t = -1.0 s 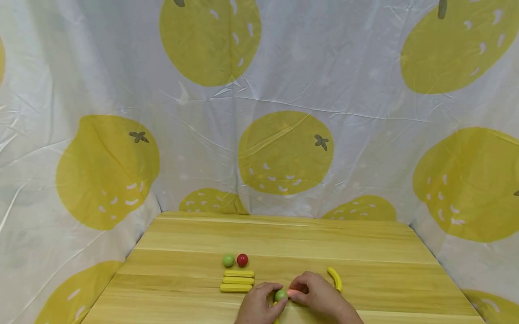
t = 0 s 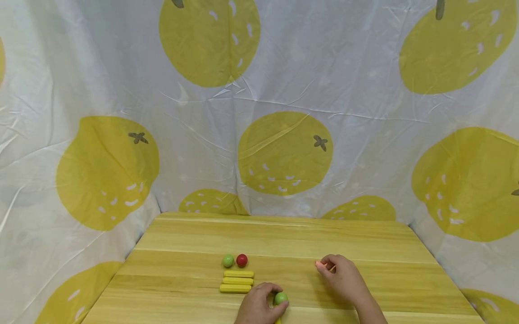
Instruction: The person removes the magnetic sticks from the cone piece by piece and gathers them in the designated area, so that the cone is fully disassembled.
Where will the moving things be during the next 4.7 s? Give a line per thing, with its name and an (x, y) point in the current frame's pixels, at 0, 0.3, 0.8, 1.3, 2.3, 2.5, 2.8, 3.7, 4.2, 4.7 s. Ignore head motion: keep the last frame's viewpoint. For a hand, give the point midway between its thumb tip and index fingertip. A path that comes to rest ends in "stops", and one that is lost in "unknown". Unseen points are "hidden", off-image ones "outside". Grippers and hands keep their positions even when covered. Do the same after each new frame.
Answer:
pink curved magnetic stick: (324, 266) (336, 266) (343, 278) stops
green magnetic ball: (281, 299) (281, 298) (281, 298) (278, 298) (274, 291) (274, 292) (274, 290) (236, 255) (209, 261) (211, 262)
yellow curved magnetic stick: (278, 321) (278, 321) (278, 321) (280, 320) (284, 311) stops
left hand: (282, 300) (281, 301) (282, 301) (281, 298) (275, 291) (274, 292) (274, 291) (233, 254) (206, 258) (207, 260)
right hand: (312, 268) (327, 266) (336, 272) (334, 270) (279, 316) stops

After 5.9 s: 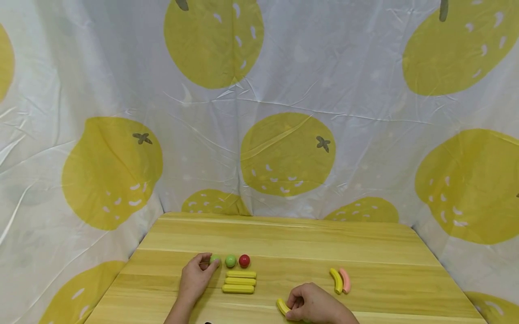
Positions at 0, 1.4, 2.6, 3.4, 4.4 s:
yellow curved magnetic stick: (285, 310) (288, 310) (292, 290) (291, 288) (351, 267)
green magnetic ball: hidden (304, 322) (291, 312) (286, 310) (286, 314)
left hand: (209, 259) (256, 271) (287, 314) stops
right hand: (282, 316) (279, 304) (286, 287) (286, 285) (343, 264)

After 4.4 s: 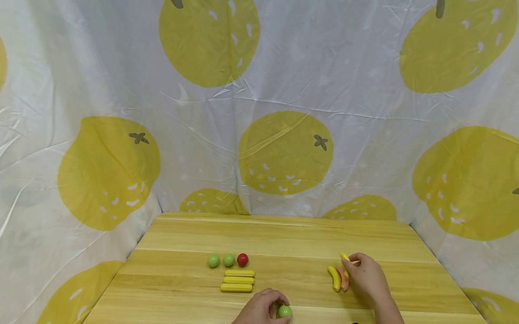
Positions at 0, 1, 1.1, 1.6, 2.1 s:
yellow curved magnetic stick: (349, 265) (352, 277) (352, 277) (352, 277) hidden
right hand: (341, 262) (346, 275) stops

